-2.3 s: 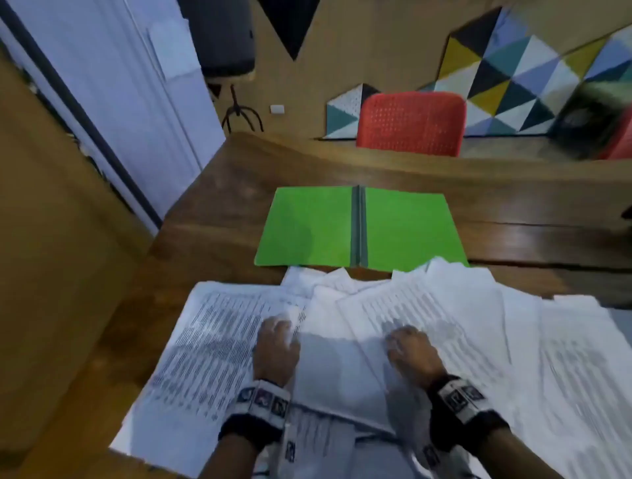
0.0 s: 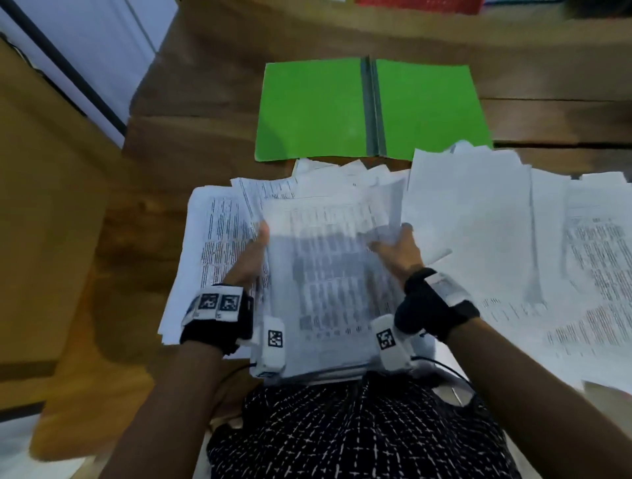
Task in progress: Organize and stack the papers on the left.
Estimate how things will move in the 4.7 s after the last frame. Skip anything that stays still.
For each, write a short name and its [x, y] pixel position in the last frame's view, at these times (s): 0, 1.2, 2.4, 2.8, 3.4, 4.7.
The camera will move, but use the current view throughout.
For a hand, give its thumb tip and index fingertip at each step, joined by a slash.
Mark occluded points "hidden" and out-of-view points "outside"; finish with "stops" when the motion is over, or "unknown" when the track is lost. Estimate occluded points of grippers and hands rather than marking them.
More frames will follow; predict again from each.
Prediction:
stack of printed papers: [331, 277] [285, 148] [436, 174] [417, 168] [407, 136] [380, 170]
left hand: [274, 212]/[285, 230] [211, 131]/[201, 142] [384, 83]/[354, 83] [324, 74]/[342, 84] [316, 85]/[318, 74] [356, 206]/[330, 168]
right hand: [371, 241]/[390, 233] [378, 243]/[379, 234] [515, 97]/[607, 31] [513, 108]/[492, 63] [514, 118]/[525, 84] [431, 193]/[429, 164]

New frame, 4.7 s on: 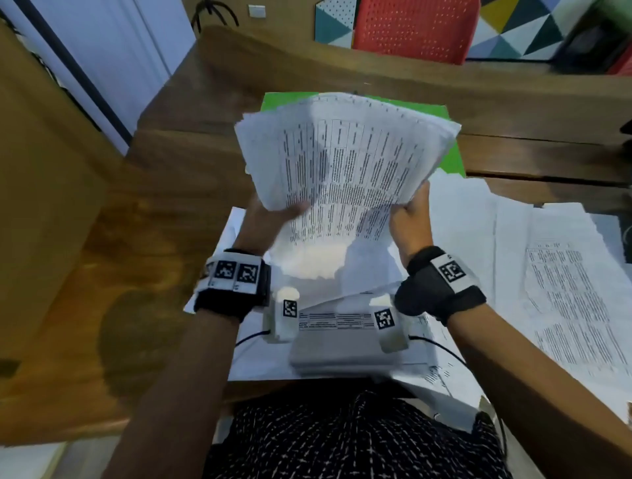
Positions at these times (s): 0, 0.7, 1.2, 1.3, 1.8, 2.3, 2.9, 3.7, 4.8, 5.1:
stack of printed papers: [344, 178] [152, 184] [158, 226] [156, 228] stops
stack of printed papers with handwritten heading: hidden [324, 245] [324, 245] [324, 245] [317, 254] [307, 228] [324, 196] [308, 290] [305, 250] [319, 256]
left hand: [320, 207]/[300, 173] [98, 166]/[101, 180] [129, 234]/[112, 225] [130, 234]/[104, 213] [255, 247]/[253, 247] [268, 212]/[258, 228] [274, 228]/[263, 231] [273, 220]/[281, 224] [258, 225]/[264, 244] [271, 215]/[282, 243]
right hand: [394, 205]/[393, 179] [224, 229]/[229, 217] [212, 267]/[221, 252] [215, 252]/[226, 247] [289, 286]/[300, 250] [325, 253]/[318, 244] [349, 206]/[342, 210] [335, 239]/[336, 226] [350, 182]/[333, 180] [283, 268]/[294, 287]

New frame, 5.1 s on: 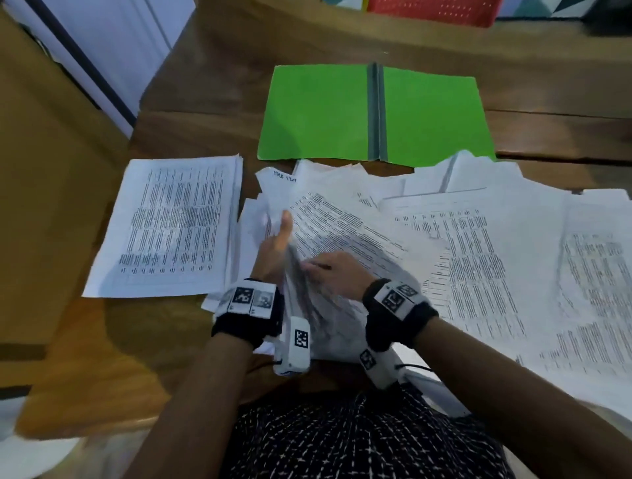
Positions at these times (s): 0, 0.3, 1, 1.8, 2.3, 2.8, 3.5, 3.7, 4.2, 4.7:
stack of printed papers with handwritten heading: [341, 252] [332, 249] [358, 311] [341, 257] [292, 142] [353, 193] [368, 199] [405, 87] [392, 158] [359, 153]
left hand: [289, 209]/[301, 238] [302, 252]/[294, 257] [283, 245]/[289, 225] [316, 240]/[300, 244] [245, 157]/[235, 155] [303, 194]/[298, 197] [332, 214]/[293, 208] [321, 132]/[297, 112] [340, 118]/[322, 98] [264, 97]/[250, 95]
right hand: [303, 265]/[315, 285] [356, 224]/[382, 202] [365, 263]/[362, 244] [385, 242]/[392, 232] [439, 254]/[502, 256] [422, 257]/[427, 257] [399, 223]/[413, 224] [450, 171]/[474, 154] [442, 127]/[534, 67] [427, 159]/[465, 96]

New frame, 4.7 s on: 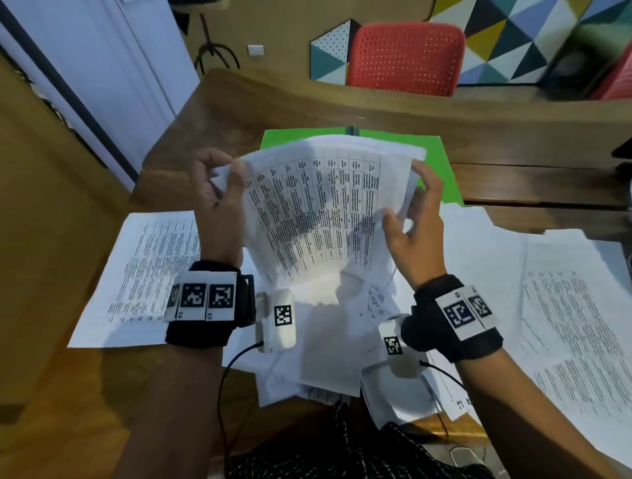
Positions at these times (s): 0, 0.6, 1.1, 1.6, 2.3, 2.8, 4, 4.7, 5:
stack of printed papers with handwritten heading: [321, 207] [324, 228] [304, 216] [206, 172] [162, 264] [158, 273] stops
stack of printed papers: hidden hidden hidden hidden [296, 300] [281, 312] [323, 312] [333, 288] [366, 284]
left hand: [244, 163]/[231, 163] [282, 218]/[267, 193] [274, 221]/[261, 199] [163, 182]/[158, 173] [125, 277]/[111, 274] [230, 294]/[226, 263] [273, 262]/[258, 269] [297, 256]/[296, 254] [292, 268]/[255, 268]
right hand: [387, 210]/[410, 159] [385, 236]/[396, 196] [368, 233]/[374, 200] [279, 239]/[274, 234] [210, 301]/[218, 282] [294, 310]/[322, 287] [398, 311]/[385, 315] [378, 274]/[373, 265] [409, 280]/[409, 277]

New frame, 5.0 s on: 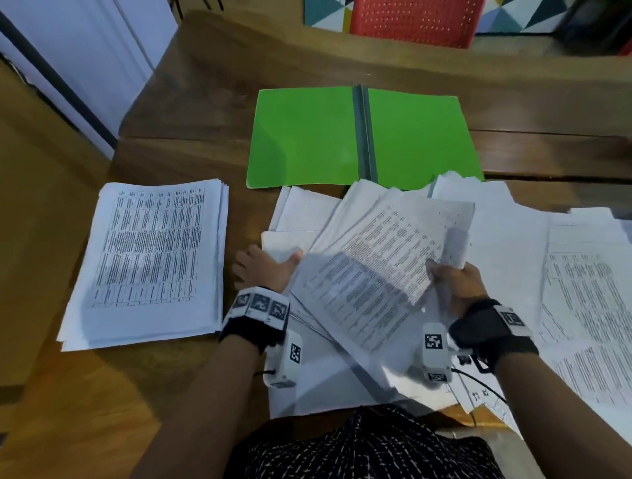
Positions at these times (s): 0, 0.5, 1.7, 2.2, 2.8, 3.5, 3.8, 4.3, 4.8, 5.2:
stack of printed papers: [380, 272] [374, 308] [359, 282] [356, 279] [359, 281] [344, 280] [352, 162] [363, 228] [351, 218] [326, 218]
left hand: [298, 253]/[257, 253] [293, 150]/[293, 136] [303, 268]/[291, 266] [302, 254]/[292, 260] [297, 221]/[283, 241] [319, 265]/[304, 263] [287, 201]/[292, 193] [290, 115]/[276, 118] [287, 183]/[287, 171] [275, 174]/[258, 145]
right hand: [424, 265]/[425, 263] [416, 279]/[418, 274] [403, 267]/[435, 248] [411, 257]/[416, 255] [371, 308]/[357, 308] [388, 277]/[391, 272] [411, 220]/[423, 216] [459, 150]/[554, 88] [441, 187]/[492, 148] [413, 213]/[417, 162]

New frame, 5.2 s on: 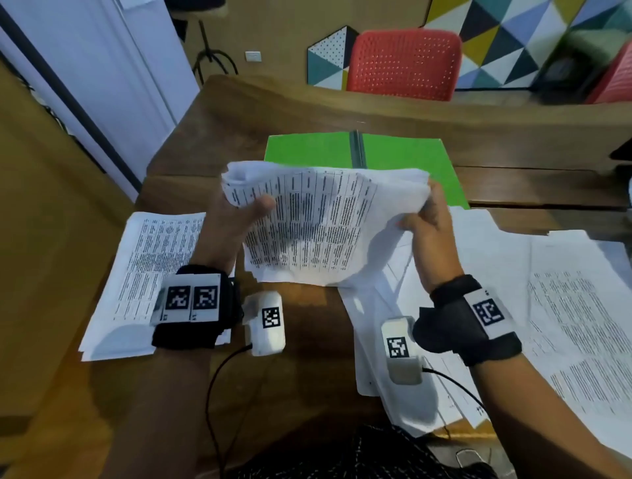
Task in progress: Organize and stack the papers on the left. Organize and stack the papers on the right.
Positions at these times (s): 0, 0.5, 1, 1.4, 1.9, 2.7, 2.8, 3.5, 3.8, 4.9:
stack of printed papers: [324, 224] [306, 218] [310, 210] [296, 221] [287, 229] [156, 251] [160, 263] [233, 280] [247, 283] [247, 283]
blank white paper sheet: [476, 278] [476, 278] [476, 278] [476, 278] [476, 278] [476, 278] [476, 278] [476, 278] [476, 278] [467, 263]
left hand: [284, 187]/[270, 171] [249, 156]/[250, 165] [257, 180]/[249, 173] [258, 199]/[233, 181] [255, 213]/[251, 204] [117, 225]/[111, 225] [114, 242]/[116, 239] [195, 285]/[187, 276] [240, 251]/[215, 228] [400, 285]/[372, 291]
right hand: [397, 224]/[397, 182] [375, 187]/[357, 158] [374, 216]/[382, 178] [362, 217]/[375, 183] [352, 226]/[371, 201] [221, 289]/[228, 282] [222, 304]/[222, 297] [278, 310]/[299, 284] [342, 287]/[350, 269] [514, 288]/[511, 287]

